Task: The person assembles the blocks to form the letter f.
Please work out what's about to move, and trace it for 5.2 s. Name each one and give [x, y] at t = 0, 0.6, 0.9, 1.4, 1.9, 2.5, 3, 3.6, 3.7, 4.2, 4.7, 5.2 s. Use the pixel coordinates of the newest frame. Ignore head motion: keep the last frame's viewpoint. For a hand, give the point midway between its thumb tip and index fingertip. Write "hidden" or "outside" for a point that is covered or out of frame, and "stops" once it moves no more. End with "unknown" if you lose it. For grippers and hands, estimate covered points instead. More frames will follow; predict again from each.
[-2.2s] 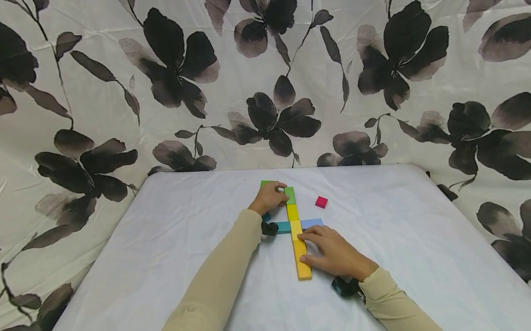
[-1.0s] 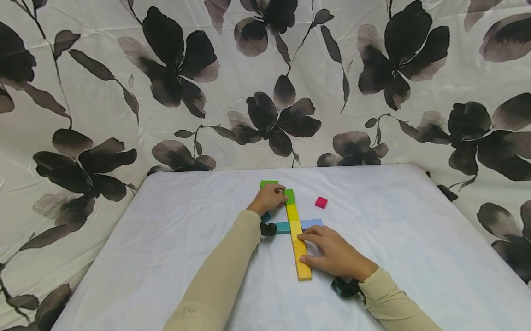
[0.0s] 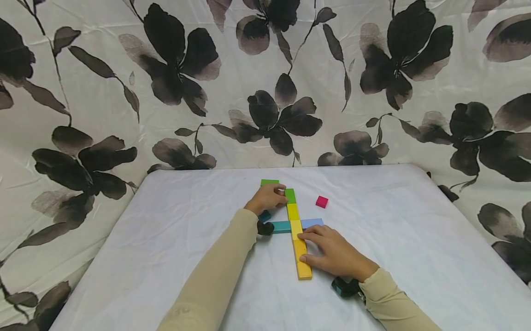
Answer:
green rectangular block: [270, 182] [270, 182] [270, 182] [270, 182] [272, 183] [271, 183] [271, 184] [276, 178] [278, 178] [283, 173] [284, 173] [289, 173]
left hand: [279, 193] [274, 189] [268, 186] [263, 182] [260, 182] [260, 183] [261, 184] [265, 177] [266, 177] [272, 175] [274, 174] [278, 174]

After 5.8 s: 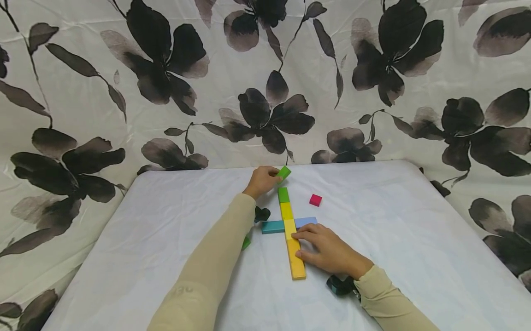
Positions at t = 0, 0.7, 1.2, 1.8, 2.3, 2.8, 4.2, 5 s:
green rectangular block: [283, 174] [286, 175] [288, 178] stops

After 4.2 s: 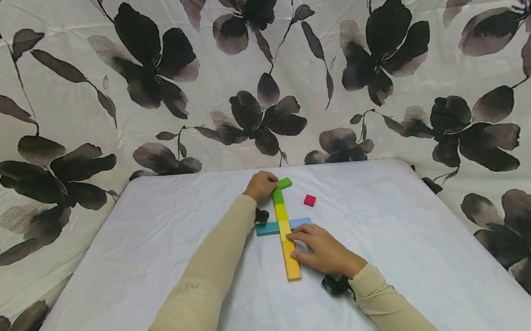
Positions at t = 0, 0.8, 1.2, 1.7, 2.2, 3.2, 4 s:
left hand: [270, 182] [265, 181] [261, 186] [254, 194] [245, 207] [235, 233] [233, 244]

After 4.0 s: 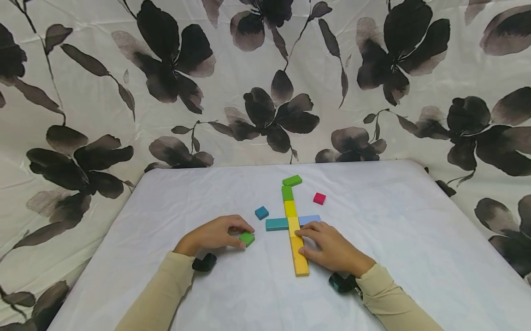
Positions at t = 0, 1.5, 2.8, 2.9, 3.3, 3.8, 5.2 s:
small green square block: [247, 239] [248, 237] [263, 210] [265, 207] [274, 194] [288, 185] [302, 174]
left hand: [243, 238] [244, 234] [259, 208] [261, 206] [270, 193] [282, 184] [297, 173]

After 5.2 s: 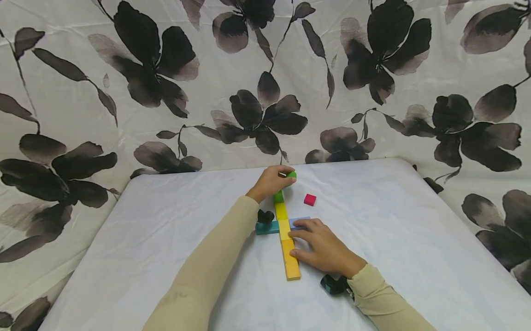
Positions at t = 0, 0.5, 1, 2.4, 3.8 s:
small green square block: [291, 176] [295, 176] [302, 178] stops

